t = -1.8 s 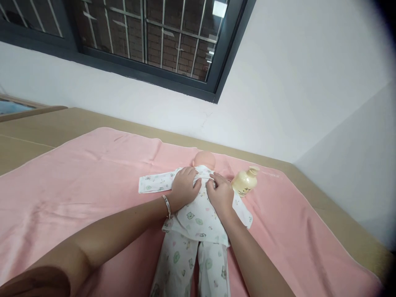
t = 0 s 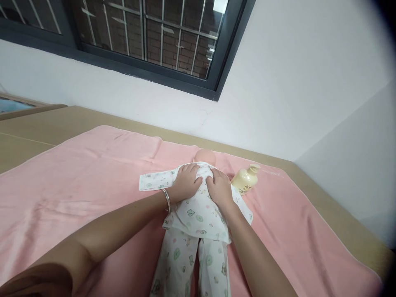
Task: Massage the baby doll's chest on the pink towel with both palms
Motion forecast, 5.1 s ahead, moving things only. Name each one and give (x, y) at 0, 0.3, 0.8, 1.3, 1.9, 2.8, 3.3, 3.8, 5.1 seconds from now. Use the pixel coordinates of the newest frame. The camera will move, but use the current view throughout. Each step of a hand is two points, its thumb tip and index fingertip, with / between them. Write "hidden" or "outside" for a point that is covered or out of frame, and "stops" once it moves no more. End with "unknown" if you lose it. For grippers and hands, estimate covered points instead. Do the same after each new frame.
right hand: (211, 176)/(209, 169) (211, 176)/(209, 169) (211, 176)/(208, 169) (210, 177)/(208, 170) (210, 177)/(212, 173) (210, 176)/(209, 167) (212, 179)/(209, 174) (210, 176)/(209, 169) (202, 178)/(202, 166)

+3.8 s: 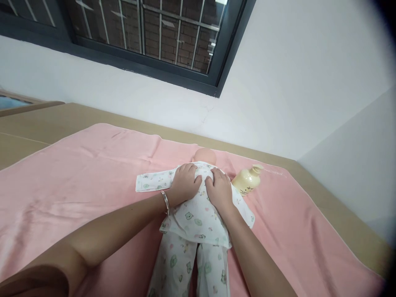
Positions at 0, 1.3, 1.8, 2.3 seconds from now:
baby doll in white patterned pajamas: (198, 216) (196, 218) (196, 217) (205, 221)
left hand: (198, 175)/(199, 172) (194, 173)/(198, 166) (193, 174)/(198, 169) (228, 172)/(232, 164)
right hand: (210, 177)/(209, 169) (201, 179)/(201, 166) (200, 179)/(198, 168) (230, 164)/(224, 154)

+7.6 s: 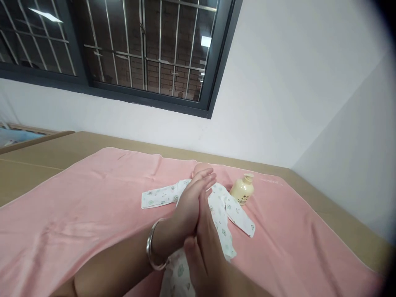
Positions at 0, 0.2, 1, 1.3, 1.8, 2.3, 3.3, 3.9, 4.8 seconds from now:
baby doll in white patterned pajamas: (207, 231) (207, 231) (200, 227) (198, 226) (198, 226) (201, 226) stops
right hand: (187, 237)/(203, 194) (192, 207)/(200, 182) (202, 190)/(205, 179) (197, 196)/(193, 183) (204, 190)/(207, 182) (208, 186)/(207, 181) (211, 187)/(210, 190) (209, 186)/(207, 186) (210, 187)/(209, 186)

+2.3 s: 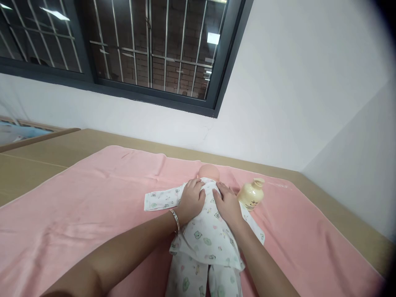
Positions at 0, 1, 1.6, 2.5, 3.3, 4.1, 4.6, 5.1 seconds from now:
right hand: (215, 189)/(214, 183) (217, 191)/(216, 193) (215, 189)/(213, 189) (217, 191)/(215, 189) (216, 190)/(215, 184) (217, 192)/(214, 182) (217, 192)/(215, 185) (218, 192)/(216, 189)

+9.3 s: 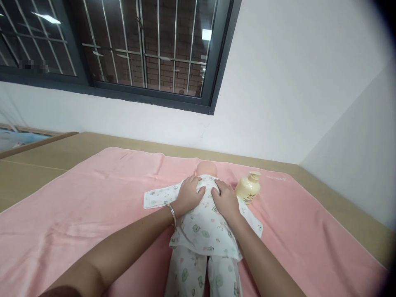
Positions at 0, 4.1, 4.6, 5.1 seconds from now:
left hand: (203, 187)/(204, 181) (198, 185)/(198, 177) (198, 185)/(198, 177) (232, 167)/(237, 169)

